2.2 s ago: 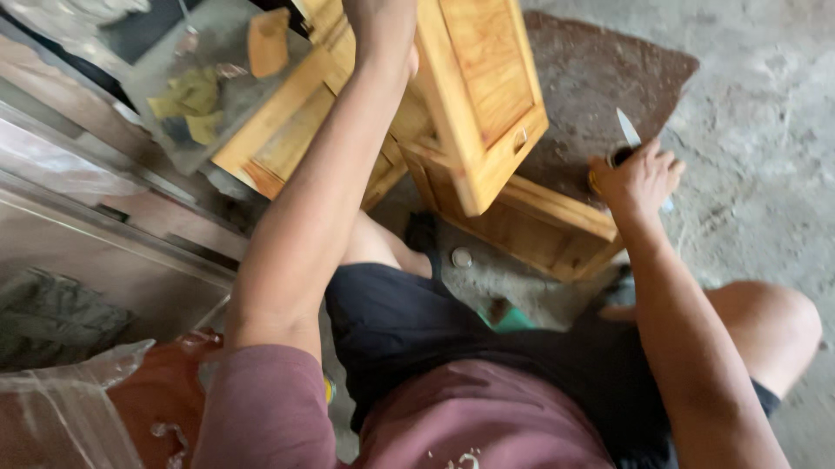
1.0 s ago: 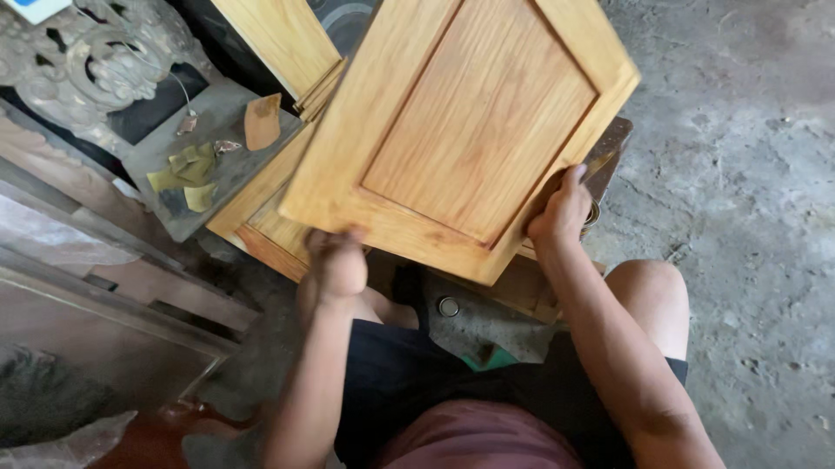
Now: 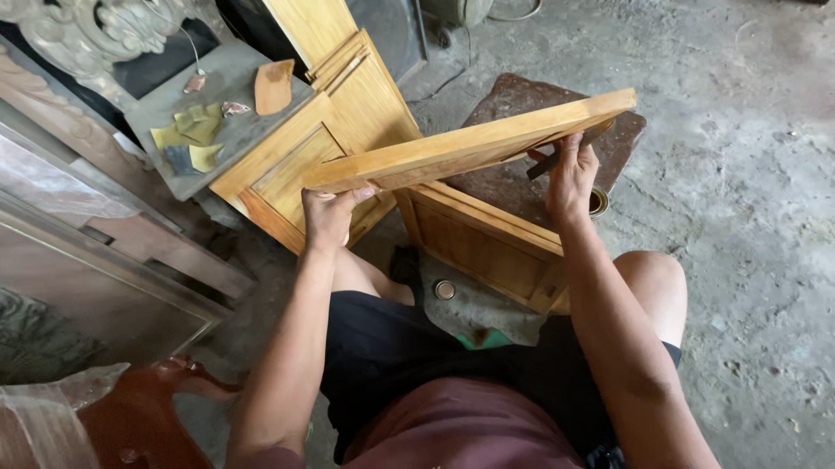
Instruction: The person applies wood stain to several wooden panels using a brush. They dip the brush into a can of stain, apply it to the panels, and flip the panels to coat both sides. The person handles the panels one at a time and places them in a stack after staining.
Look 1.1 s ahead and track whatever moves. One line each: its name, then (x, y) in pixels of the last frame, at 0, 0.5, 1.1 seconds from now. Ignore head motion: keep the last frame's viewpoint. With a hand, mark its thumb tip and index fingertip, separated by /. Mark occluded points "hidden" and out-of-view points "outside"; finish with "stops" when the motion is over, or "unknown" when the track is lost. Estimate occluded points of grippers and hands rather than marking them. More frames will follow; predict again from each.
wooden cabinet door with recessed handle: (476, 146) (448, 148) (461, 141)
small pointed knife: (548, 162) (578, 129) hidden
left hand: (368, 193)/(361, 176) (353, 143)/(333, 130) (375, 112)/(373, 112)
right hand: (574, 128)/(554, 124) (561, 129)/(547, 139) (570, 220)/(618, 182)

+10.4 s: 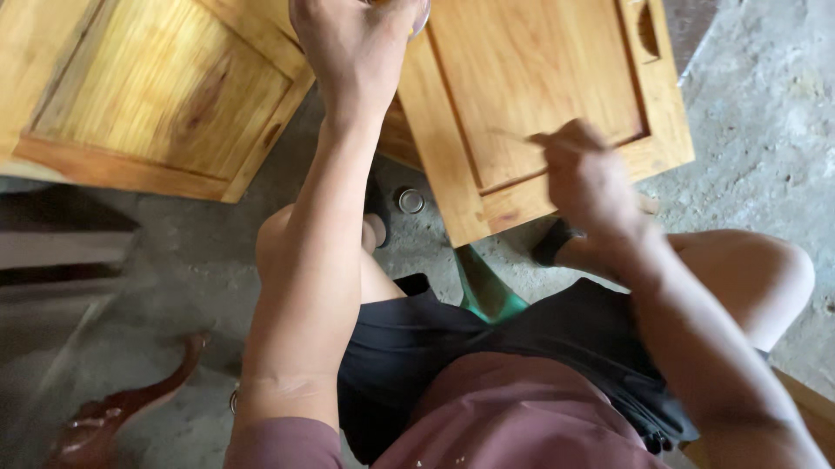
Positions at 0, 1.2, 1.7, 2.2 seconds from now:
small open can of stain: (415, 16) (526, 49) (520, 49) (527, 58)
left hand: outside/(400, 17) (522, 84)/outside (513, 82)/outside (499, 85)/outside

